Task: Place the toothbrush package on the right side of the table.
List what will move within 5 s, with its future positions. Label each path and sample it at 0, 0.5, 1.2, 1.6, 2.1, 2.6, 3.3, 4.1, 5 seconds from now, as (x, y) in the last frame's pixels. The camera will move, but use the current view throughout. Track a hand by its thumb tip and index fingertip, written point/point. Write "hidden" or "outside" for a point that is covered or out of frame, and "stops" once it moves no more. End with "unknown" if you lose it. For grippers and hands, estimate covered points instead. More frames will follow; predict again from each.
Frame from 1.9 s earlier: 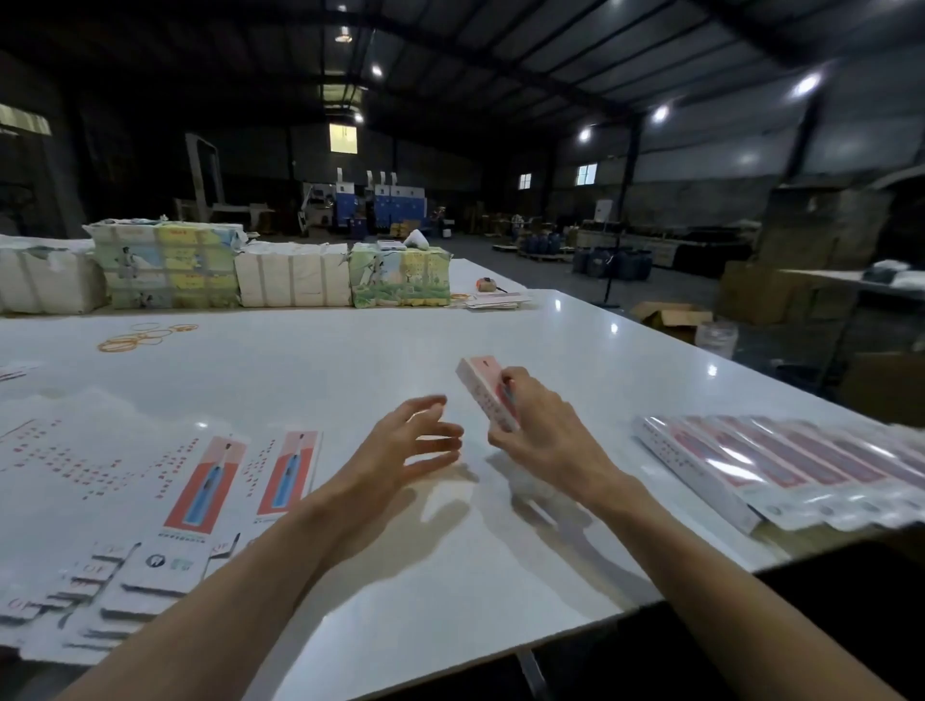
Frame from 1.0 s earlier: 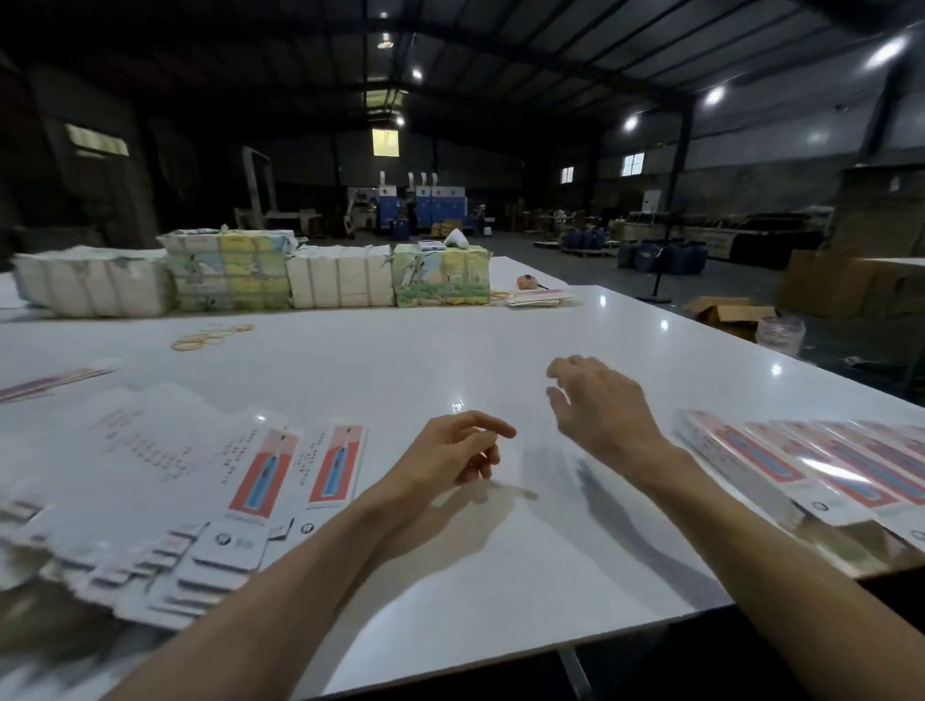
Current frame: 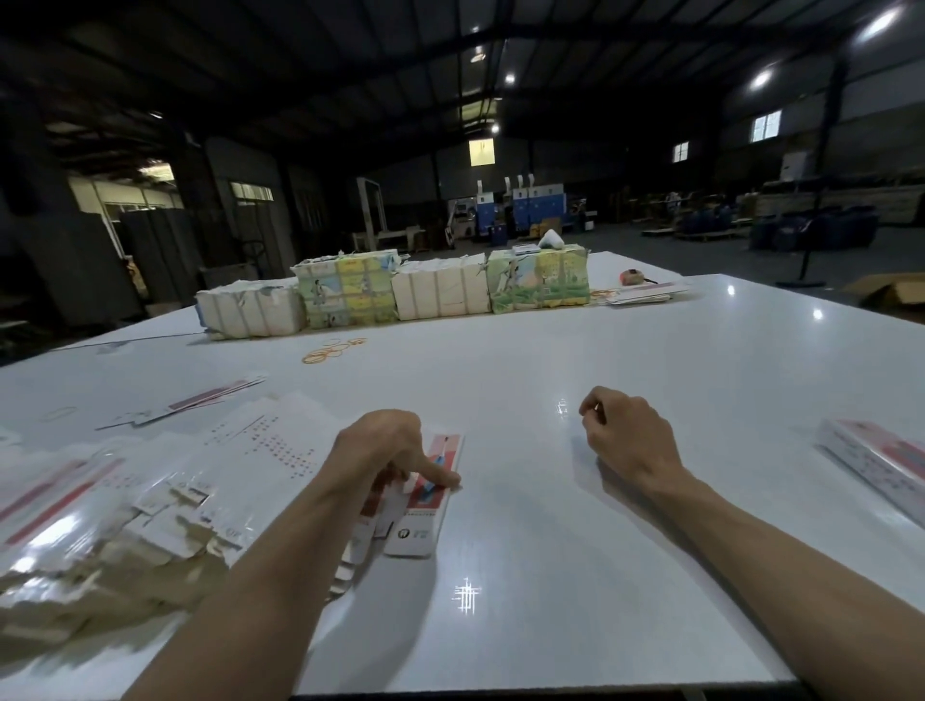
white and pink toothbrush box: (426, 490) (442, 476) (526, 462) (518, 467) (497, 454) (521, 446) (523, 472) (509, 459) (506, 466)
left hand: (463, 484)/(400, 466) (447, 432)/(433, 445) (499, 386)/(546, 413) (522, 389)/(577, 425) (509, 381)/(539, 408) (531, 372)/(518, 342) (589, 449)/(547, 374) (582, 444)/(530, 348) (582, 448)/(550, 370)
right hand: (598, 411)/(588, 415) (600, 416)/(586, 422) (552, 385)/(546, 368) (554, 371)/(549, 383) (537, 387)/(540, 371) (556, 366)/(553, 343) (579, 367)/(574, 355) (577, 356)/(561, 355) (578, 367)/(561, 367)

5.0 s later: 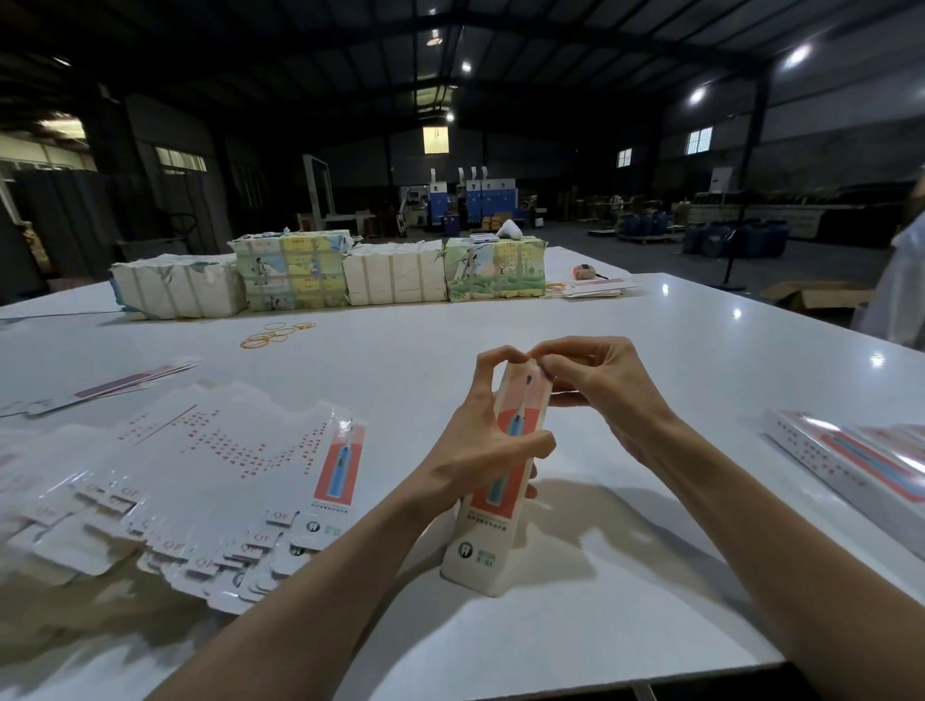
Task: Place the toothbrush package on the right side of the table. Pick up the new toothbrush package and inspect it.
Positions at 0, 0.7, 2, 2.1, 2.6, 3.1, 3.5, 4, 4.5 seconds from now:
white and pink toothbrush box: (503, 463) (504, 469) (572, 408) (630, 415) (854, 471) (824, 449) stops
white and pink toothbrush box: (330, 471) (330, 471) (330, 471) (330, 471) (330, 471) (330, 471) (330, 471) (334, 462) (378, 393)
left hand: (552, 439)/(521, 359) (496, 362)/(495, 358) (507, 387)/(505, 387) (516, 400)/(520, 399) (535, 443)/(549, 443) (508, 407)/(531, 419) (422, 438)/(384, 406) (338, 483)/(287, 430) (384, 385)/(380, 383)
right hand: (548, 356)/(531, 356) (527, 366)/(514, 367) (568, 435)/(546, 368) (619, 440)/(608, 373) (816, 455)/(815, 419) (553, 405)/(553, 410) (569, 402)/(558, 403) (566, 401)/(554, 406) (558, 403)/(543, 406)

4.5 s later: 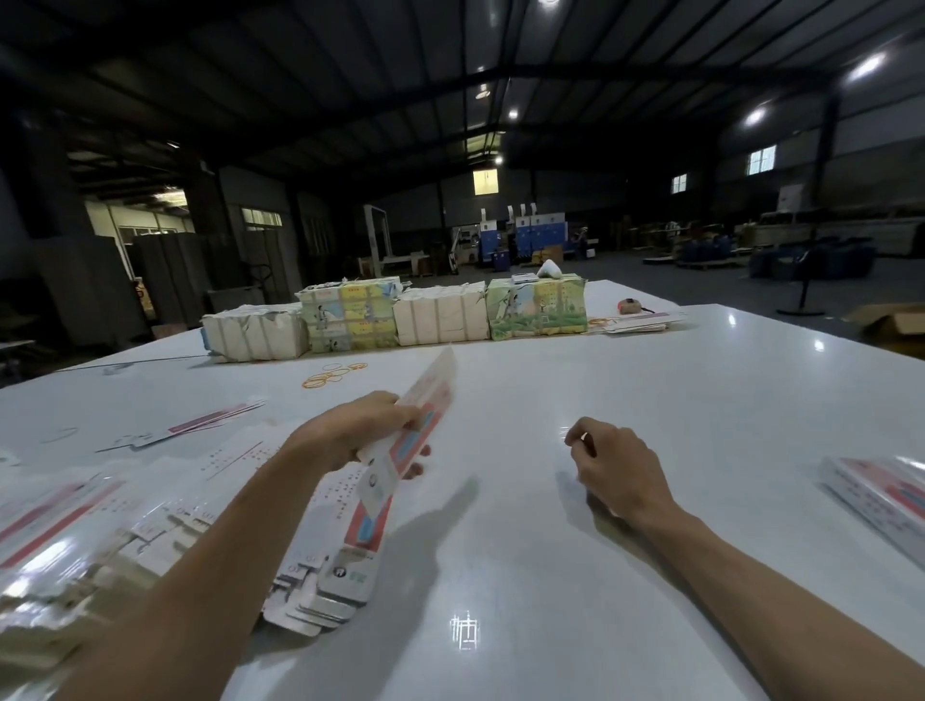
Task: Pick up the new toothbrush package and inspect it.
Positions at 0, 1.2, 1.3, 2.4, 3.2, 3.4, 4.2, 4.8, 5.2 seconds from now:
white and pink toothbrush box: (406, 434) (520, 468) (529, 479) (516, 483) (506, 464) (492, 454) (503, 471) (512, 480) (514, 486)
left hand: (419, 425)/(416, 422) (509, 414)/(533, 440) (513, 416)/(547, 449) (525, 394)/(579, 450) (520, 392)/(559, 451) (495, 385)/(543, 419) (566, 455)/(506, 365) (572, 458)/(517, 379) (578, 465)/(531, 388)
right hand: (585, 443)/(570, 445) (539, 409)/(540, 418) (542, 407)/(544, 416) (559, 380)/(554, 406) (555, 375)/(549, 388) (533, 392)/(541, 359) (527, 402)/(536, 359) (565, 374)/(556, 369) (565, 383)/(552, 361)

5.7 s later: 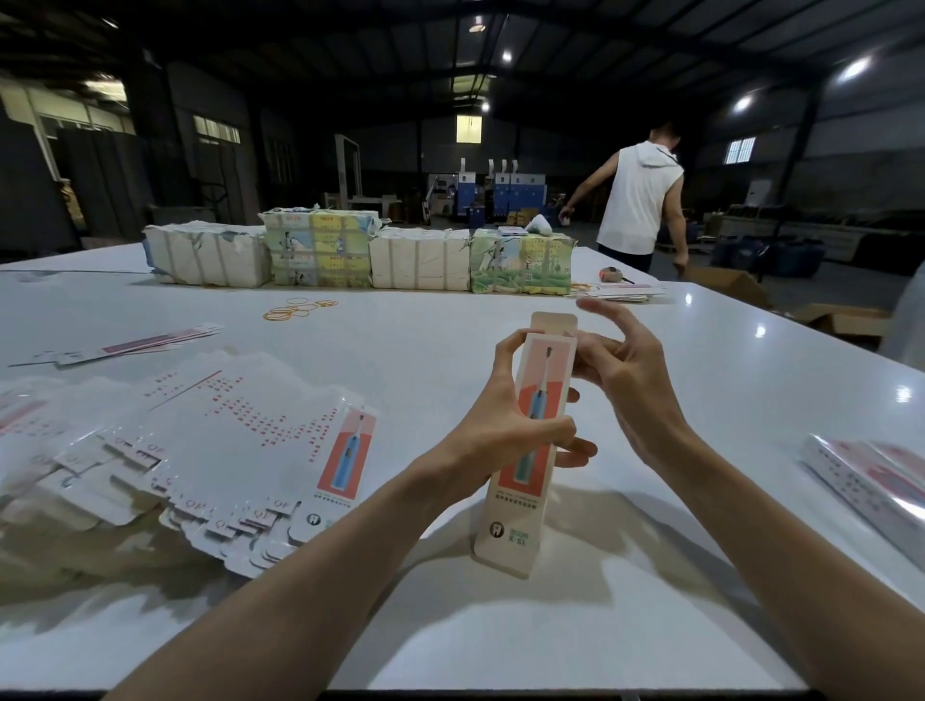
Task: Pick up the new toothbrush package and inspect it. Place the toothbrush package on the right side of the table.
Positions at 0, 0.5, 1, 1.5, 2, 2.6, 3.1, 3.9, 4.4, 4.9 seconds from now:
white and pink toothbrush box: (530, 437) (528, 443) (529, 445) (524, 444) (518, 441) (507, 407) (604, 384) (875, 488) stops
left hand: (581, 425)/(540, 332) (581, 429)/(546, 336) (577, 431)/(539, 335) (575, 430)/(537, 332) (564, 426)/(525, 338) (492, 339)/(479, 334) (546, 412)/(555, 395) (551, 446)/(580, 450) (500, 401)/(504, 394) (374, 474)/(324, 427)
right hand: (576, 331)/(576, 306) (579, 327)/(566, 326) (569, 336)/(556, 331) (572, 341)/(553, 336) (558, 348)/(547, 343) (486, 429)/(502, 363) (577, 422)/(593, 356) (790, 464)/(802, 414) (561, 401)/(551, 387) (560, 399)/(544, 390)

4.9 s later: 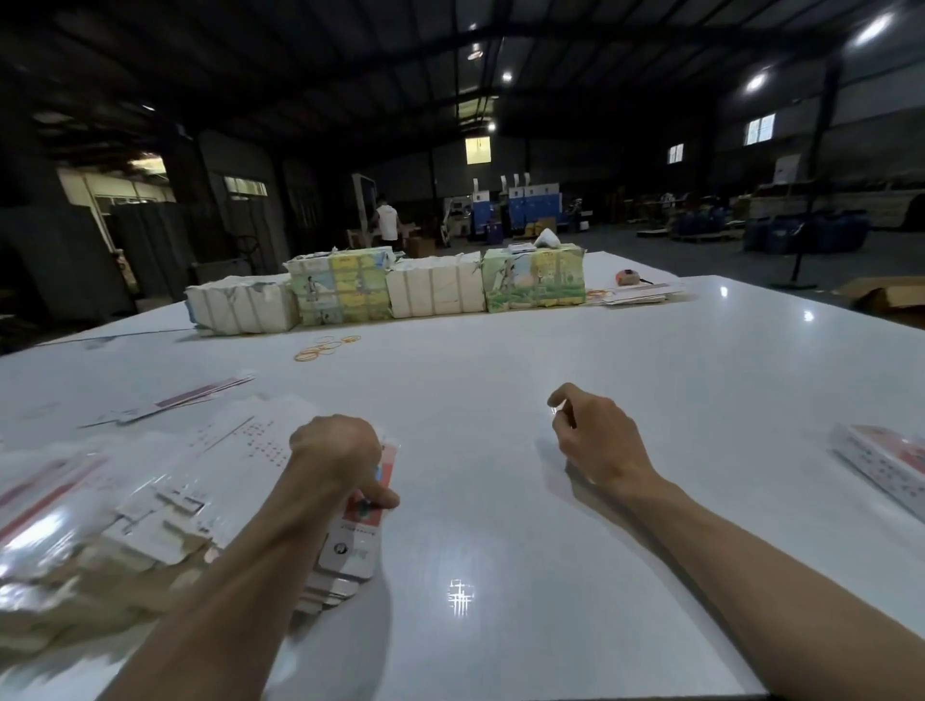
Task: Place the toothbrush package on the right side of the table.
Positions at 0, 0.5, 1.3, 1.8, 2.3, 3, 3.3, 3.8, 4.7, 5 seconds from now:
white and pink toothbrush box: (361, 494) (368, 474) (524, 457) (521, 466) (506, 443) (526, 444) (517, 463) (524, 468) (519, 476) (520, 479)
left hand: (396, 501)/(347, 460) (392, 446)/(370, 441) (515, 383)/(554, 414) (510, 380)/(564, 426) (502, 366)/(539, 418) (566, 410)/(501, 339) (566, 435)/(511, 364) (571, 447)/(531, 381) (569, 455)/(530, 378) (571, 461)/(530, 370)
right hand: (570, 412)/(555, 404) (568, 414)/(554, 410) (543, 381)/(538, 370) (545, 370)/(540, 382) (537, 370)/(535, 355) (533, 370)/(542, 334) (528, 380)/(526, 371) (560, 372)/(547, 364) (551, 369)/(546, 371) (558, 371)/(548, 374)

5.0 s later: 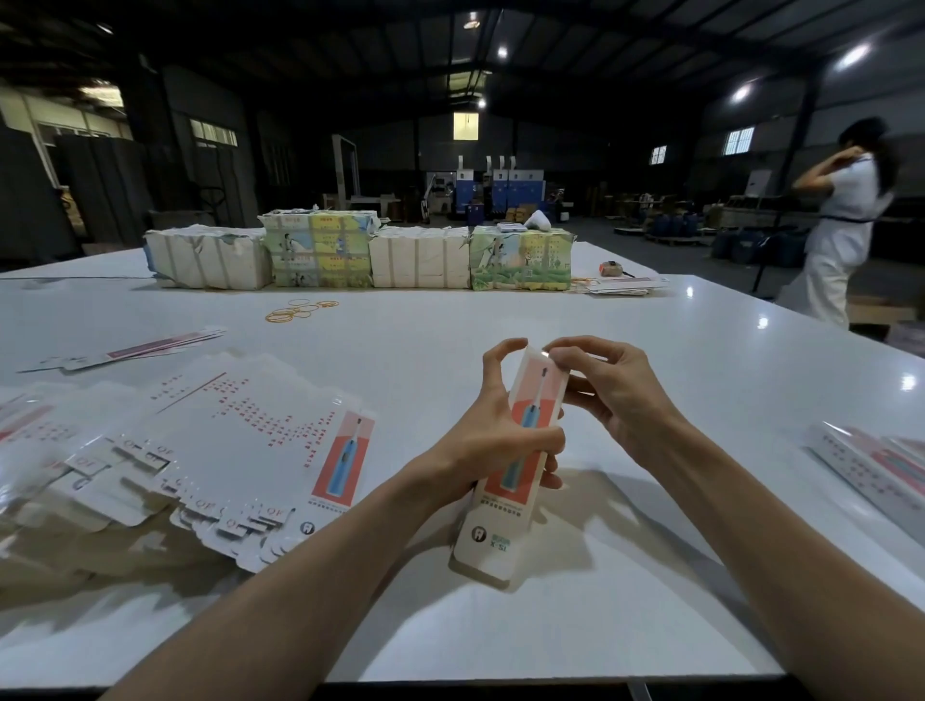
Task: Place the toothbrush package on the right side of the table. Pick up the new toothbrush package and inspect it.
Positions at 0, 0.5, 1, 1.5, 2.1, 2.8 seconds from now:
white and pink toothbrush box: (517, 455) (504, 443) (517, 445) (598, 405) (886, 488) (822, 455)
left hand: (567, 441)/(531, 346) (548, 423)/(512, 343) (528, 366)/(507, 358) (538, 365)/(547, 380) (572, 438)/(589, 425) (538, 400)/(541, 422)
right hand: (558, 350)/(547, 352) (540, 352)/(528, 348) (535, 362)/(533, 345) (582, 433)/(591, 376) (852, 494)/(866, 451) (564, 391)/(559, 385)

